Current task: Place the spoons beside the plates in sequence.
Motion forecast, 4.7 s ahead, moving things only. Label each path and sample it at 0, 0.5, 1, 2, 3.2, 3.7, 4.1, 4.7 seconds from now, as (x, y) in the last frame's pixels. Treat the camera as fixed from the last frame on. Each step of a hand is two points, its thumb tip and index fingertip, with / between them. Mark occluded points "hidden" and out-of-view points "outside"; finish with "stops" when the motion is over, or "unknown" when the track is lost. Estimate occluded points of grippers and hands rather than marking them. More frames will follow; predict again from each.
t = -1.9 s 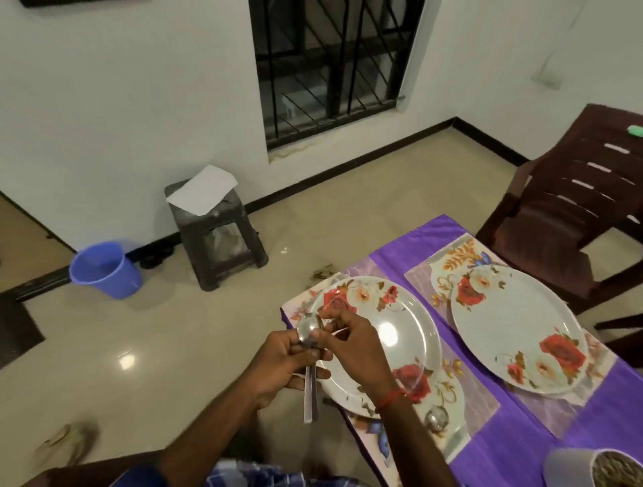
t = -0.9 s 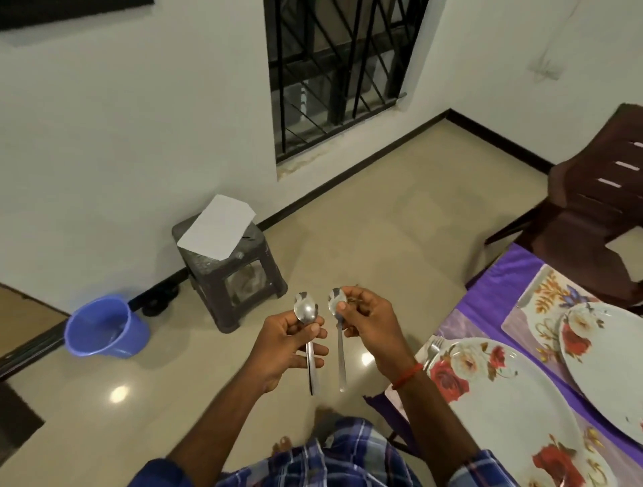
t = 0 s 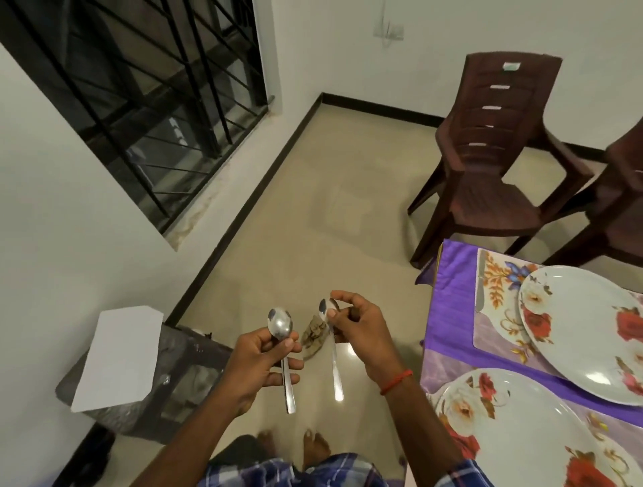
steel spoon: (335, 344) (326, 253) (362, 202) (487, 190) (503, 284) (499, 286) (505, 279) hidden
steel spoon: (284, 354) (288, 242) (323, 198) (472, 164) (529, 179) (551, 204) (565, 213) (626, 230)
left hand: (290, 342)/(294, 335) (295, 233)/(299, 231) (331, 189)/(335, 193) (488, 159)/(487, 167) (547, 180)/(540, 189) (570, 208)/(559, 215) (585, 217)/(574, 225) (642, 235)/(635, 242)
right hand: (330, 312)/(331, 296) (330, 226)/(334, 216) (373, 181)/(380, 171) (512, 179)/(525, 179) (513, 290)/(514, 308) (511, 299)/(503, 313) (520, 288)/(514, 304) (634, 277)/(641, 293)

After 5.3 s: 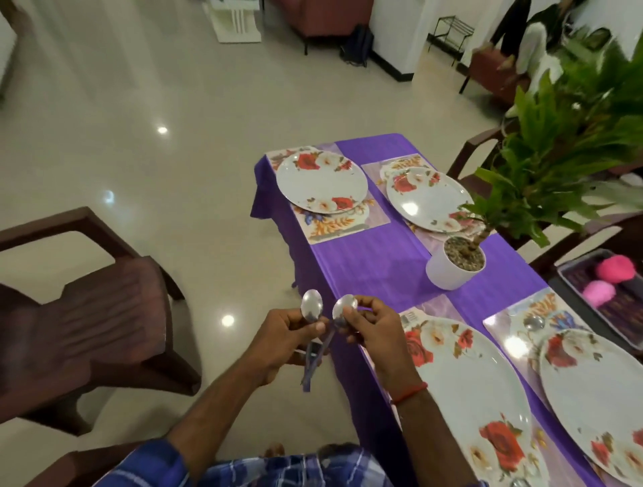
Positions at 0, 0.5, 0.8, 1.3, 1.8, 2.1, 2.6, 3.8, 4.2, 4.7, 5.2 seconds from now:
steel spoon: (330, 336) (331, 267) (338, 224) (336, 228) (331, 227) (332, 222) (340, 215) stops
steel spoon: (309, 336) (280, 274) (279, 223) (277, 213) (280, 202) (275, 194) (249, 143) (255, 79) (266, 70) (272, 49) (297, 48)
left hand: (322, 324)/(325, 325) (288, 257)/(293, 264) (287, 212)/(291, 219) (284, 202)/(288, 210) (288, 191)/(291, 198) (280, 189)/(286, 191) (256, 140)/(261, 142) (252, 81)/(254, 84) (262, 71)/(264, 75) (268, 50)/(268, 53) (294, 48)/(293, 52)
right hand: (347, 308)/(349, 300) (350, 241)/(355, 234) (358, 207)/(365, 206) (352, 216)/(359, 215) (349, 211)/(357, 213) (352, 196)/(357, 198) (256, 120)/(258, 121) (267, 66)/(270, 71) (278, 62)/(279, 64) (282, 43)/(285, 46) (307, 42)/(310, 43)

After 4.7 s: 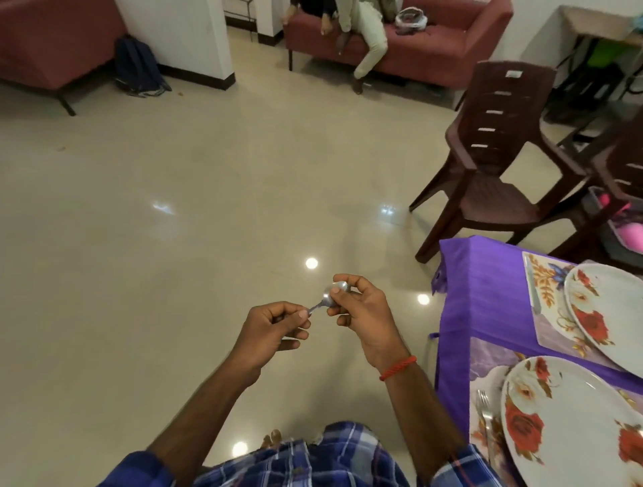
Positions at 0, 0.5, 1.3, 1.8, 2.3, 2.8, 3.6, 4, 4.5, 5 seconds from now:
steel spoon: (314, 307) (320, 247) (373, 149) (410, 120) (482, 118) (530, 143) (572, 190) (572, 232) (555, 271) (555, 276)
left hand: (304, 313)/(309, 317) (312, 253)/(315, 258) (364, 156)/(364, 162) (401, 125)/(402, 131) (472, 123)/(472, 126) (519, 146)/(516, 151) (554, 188)/(555, 190) (556, 225)/(553, 227) (545, 259)/(544, 259) (543, 263)/(545, 260)
right hand: (333, 287)/(332, 281) (338, 231)/(338, 225) (392, 143)/(391, 143) (427, 127)/(426, 128) (500, 131)/(499, 131) (545, 159)/(549, 162) (584, 209)/(581, 214) (585, 256)/(583, 263) (558, 291)/(564, 308) (560, 294)/(563, 309)

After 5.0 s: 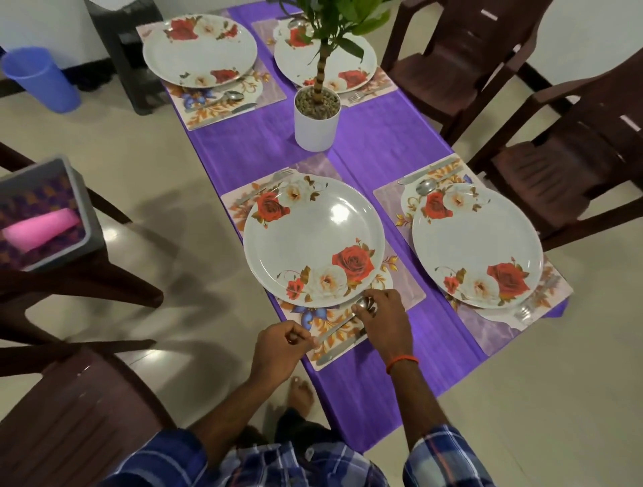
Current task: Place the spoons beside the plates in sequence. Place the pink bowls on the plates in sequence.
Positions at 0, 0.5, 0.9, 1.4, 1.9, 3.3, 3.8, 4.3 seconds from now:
stack of pink bowls: outside outside outside outside outside outside (1, 285) outside
left hand: (317, 340)/(307, 339) (270, 306)/(264, 310) (147, 260)/(141, 233) (19, 248)/(1, 219) outside outside outside outside
right hand: (356, 305)/(365, 294) (339, 277)/(349, 263) (165, 239)/(175, 220) (22, 233)/(42, 211) outside outside outside outside

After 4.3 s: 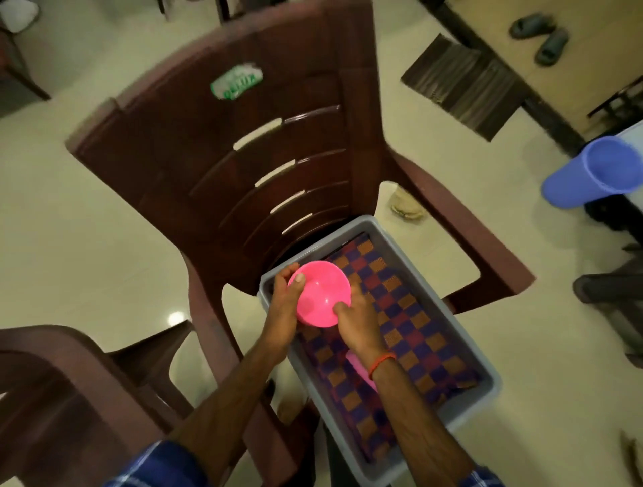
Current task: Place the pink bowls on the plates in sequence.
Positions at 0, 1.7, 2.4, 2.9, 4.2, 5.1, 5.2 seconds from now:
stack of pink bowls: (320, 293) outside outside outside outside outside outside
right hand: (338, 304)/(340, 282) outside unknown

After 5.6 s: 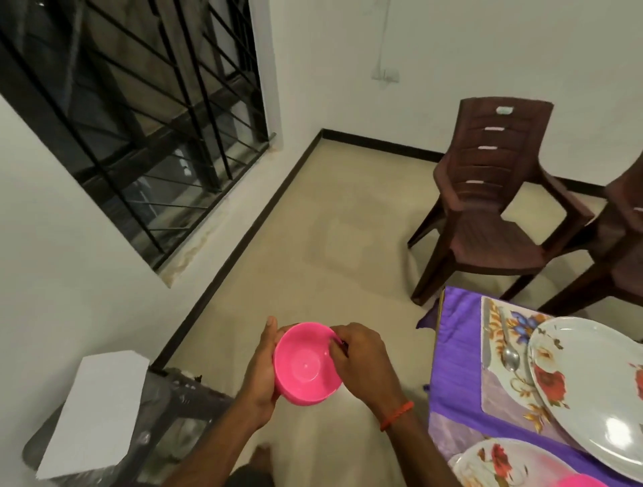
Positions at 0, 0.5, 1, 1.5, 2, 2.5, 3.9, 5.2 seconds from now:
stack of pink bowls: (308, 363) (332, 277) (365, 252) (420, 215) (456, 210) (475, 181) (579, 239) outside
pink plastic bowl: hidden hidden hidden (444, 195) (474, 183) (512, 151) (603, 377) outside
left hand: (274, 323)/(300, 328) (313, 233)/(335, 254) (364, 216)/(375, 234) (428, 184)/(435, 198) (466, 185)/(467, 201) (494, 155)/(491, 179) (617, 220)/(603, 248) outside
right hand: (333, 338)/(324, 335) (357, 262)/(353, 264) (394, 242)/(388, 246) (449, 202)/(447, 203) (485, 200)/(483, 205) (526, 185)/(523, 187) (570, 399)/(556, 389) outside

